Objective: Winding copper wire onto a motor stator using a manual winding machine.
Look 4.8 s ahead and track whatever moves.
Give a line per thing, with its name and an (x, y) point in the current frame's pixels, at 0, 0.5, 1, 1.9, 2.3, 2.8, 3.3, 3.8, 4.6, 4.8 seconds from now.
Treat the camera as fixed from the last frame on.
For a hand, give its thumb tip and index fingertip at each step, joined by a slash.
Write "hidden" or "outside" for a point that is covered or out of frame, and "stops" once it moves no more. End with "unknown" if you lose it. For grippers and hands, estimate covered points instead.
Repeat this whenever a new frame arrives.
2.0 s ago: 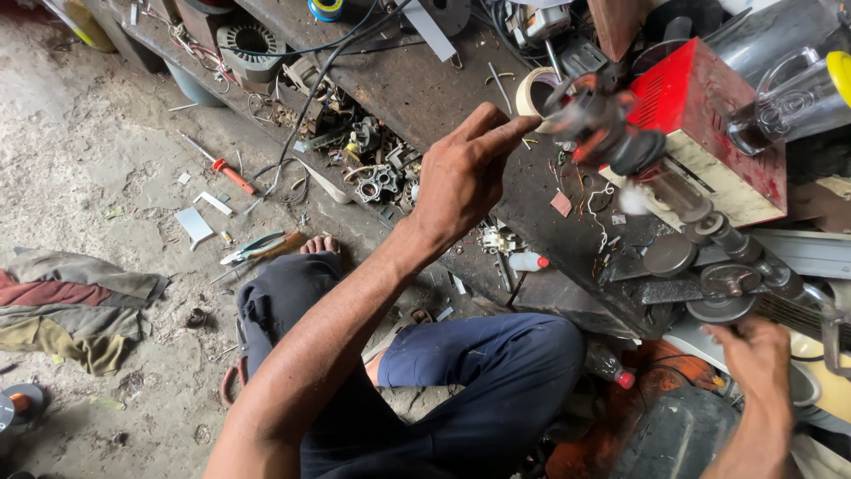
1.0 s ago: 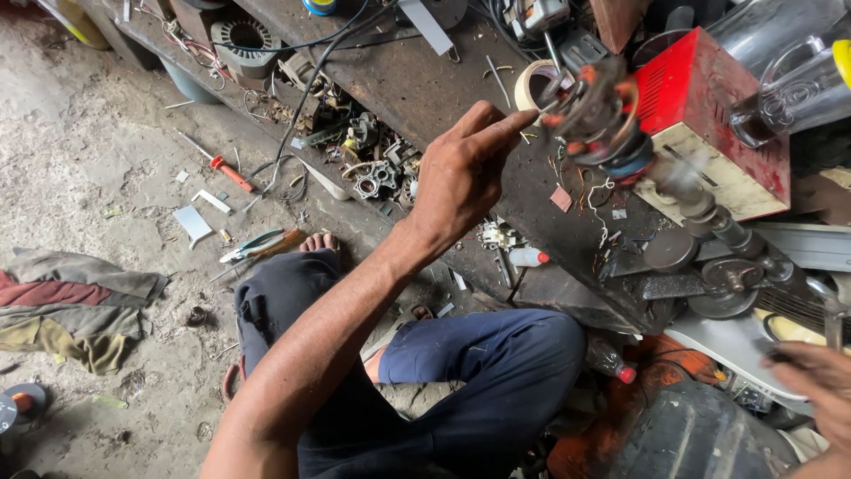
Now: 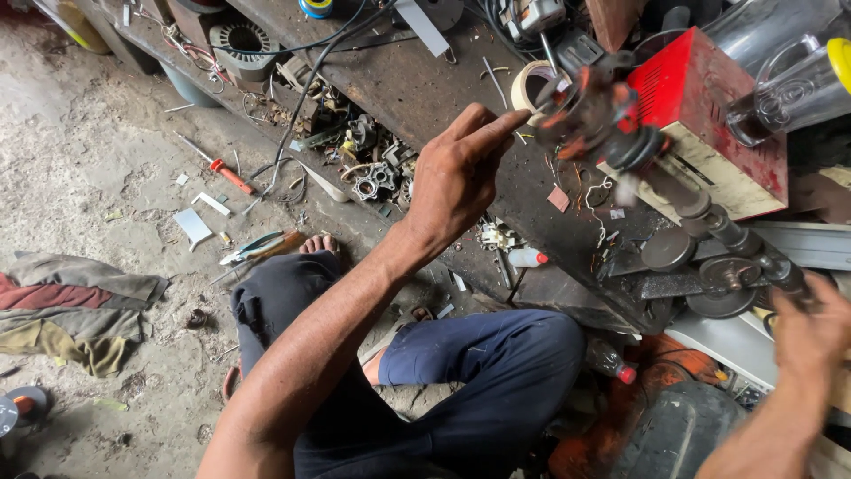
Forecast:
right hand: (784, 304)/(791, 294) (807, 351)/(795, 329) (715, 356)/(717, 343) (772, 369)/(769, 344) (817, 338)/(822, 322) (799, 302)/(813, 281) (755, 371)/(752, 345) (720, 321)/(718, 315) (710, 337)/(711, 325) (773, 377)/(766, 340)

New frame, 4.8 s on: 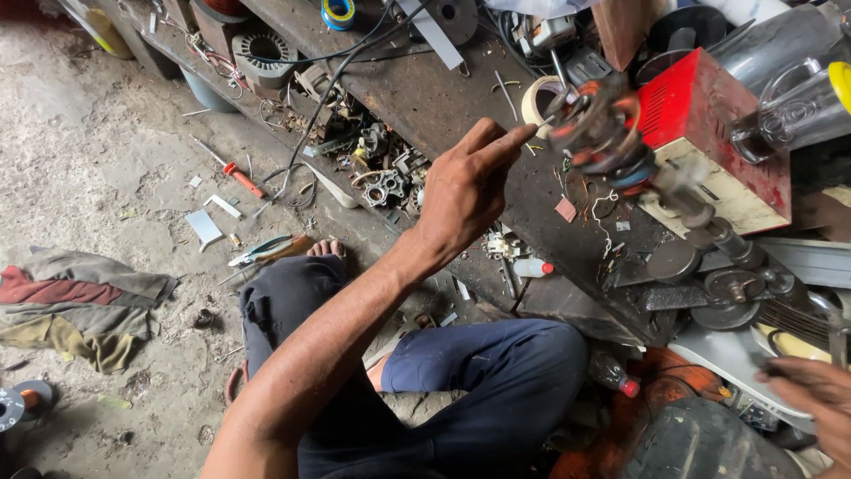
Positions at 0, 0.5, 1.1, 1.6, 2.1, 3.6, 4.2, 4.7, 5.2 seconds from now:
roll of masking tape: (545, 104) (545, 104) (545, 104) (455, 31) (474, 56) stops
right hand: (774, 394)/(768, 358) (785, 350)/(800, 348) (536, 156)/(546, 147) (475, 126)/(479, 78) (821, 348)/(823, 344) (708, 348)/(713, 336) (742, 323)/(754, 301) (821, 336)/(826, 317) (745, 379)/(739, 352)

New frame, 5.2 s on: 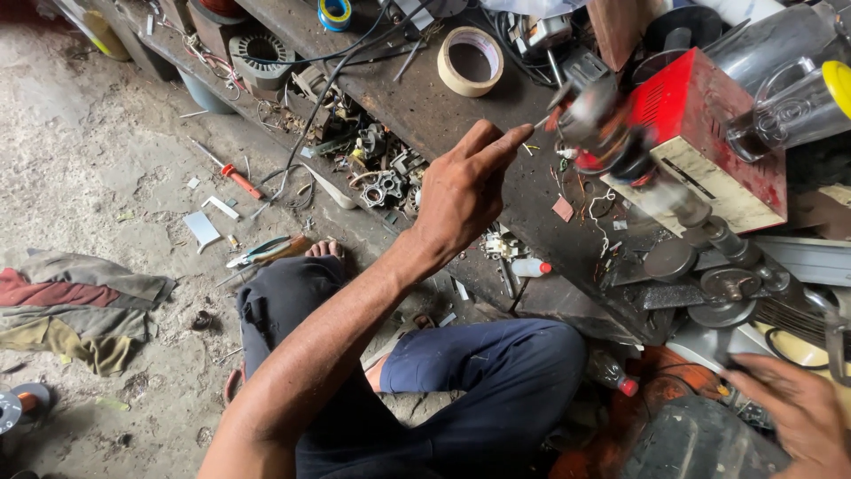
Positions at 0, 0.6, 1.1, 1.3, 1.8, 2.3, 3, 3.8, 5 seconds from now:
right hand: (742, 381)/(736, 355) (705, 349)/(710, 338) (793, 371)/(809, 358) (805, 362)/(818, 350) (803, 325)/(822, 309) (734, 381)/(735, 354) (731, 372)/(728, 346) (757, 381)/(750, 353) (711, 338)/(715, 325)

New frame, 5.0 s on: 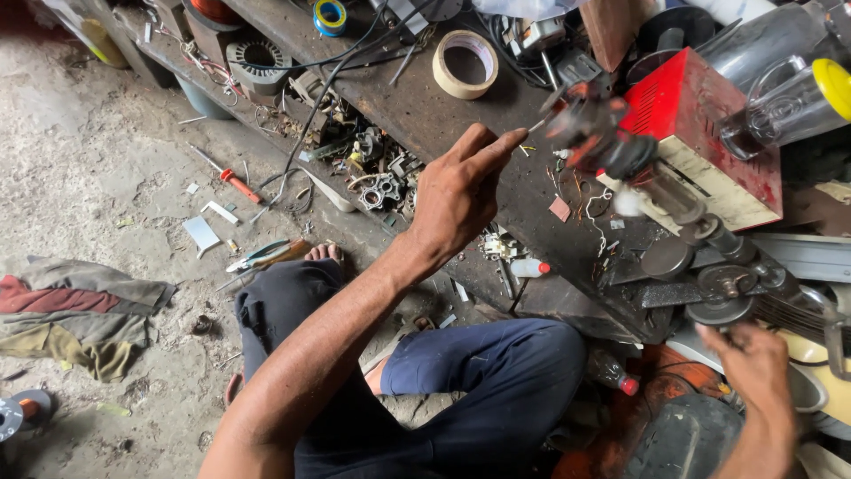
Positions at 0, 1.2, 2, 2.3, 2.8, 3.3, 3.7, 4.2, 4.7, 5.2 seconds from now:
right hand: (709, 336)/(713, 324) (776, 314)/(789, 304) (733, 329)/(740, 320) (792, 380)/(782, 355) (713, 357)/(718, 343) (768, 312)/(785, 289) (811, 370)/(799, 341) (732, 376)/(727, 355) (723, 335)/(725, 327) (791, 316)/(816, 292)

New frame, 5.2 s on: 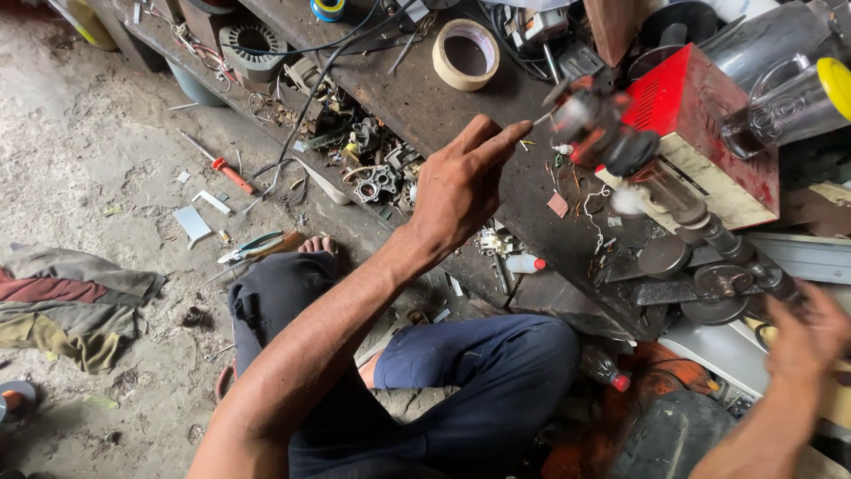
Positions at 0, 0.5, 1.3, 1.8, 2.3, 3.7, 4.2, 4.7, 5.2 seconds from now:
motor stator with copper coils: (588, 120) (591, 119) (590, 123) (588, 132) (586, 132) (580, 136) stops
hand-cranked metal winding machine: (725, 251) (729, 255) (731, 256) (736, 260) stops
right hand: (780, 312)/(806, 289) (812, 351)/(801, 333) (793, 372)/(799, 353) (810, 362)/(827, 348) (812, 352)/(828, 339) (807, 348)/(827, 340) (805, 349)/(829, 339) (806, 350)/(827, 340) (811, 343)/(835, 332)

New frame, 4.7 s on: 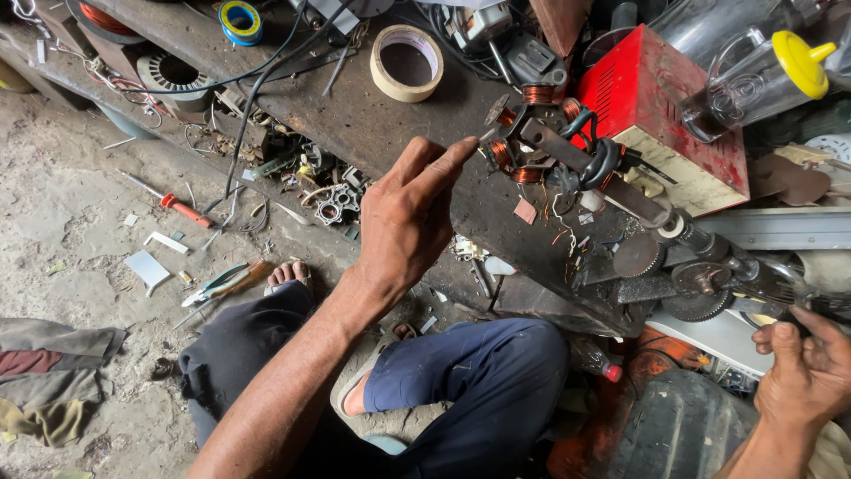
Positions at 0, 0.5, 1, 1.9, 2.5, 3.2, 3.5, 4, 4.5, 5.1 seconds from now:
motor stator with copper coils: (529, 133) (533, 129) (544, 125) (544, 119) stops
right hand: (780, 328)/(799, 316) (784, 319)/(806, 307) (703, 316)/(701, 297) (688, 320)/(685, 304) (727, 290)/(730, 271) (747, 289)/(752, 281) (702, 355)/(697, 333) (720, 298)/(718, 283) (792, 313)/(794, 292) (776, 349)/(763, 329)

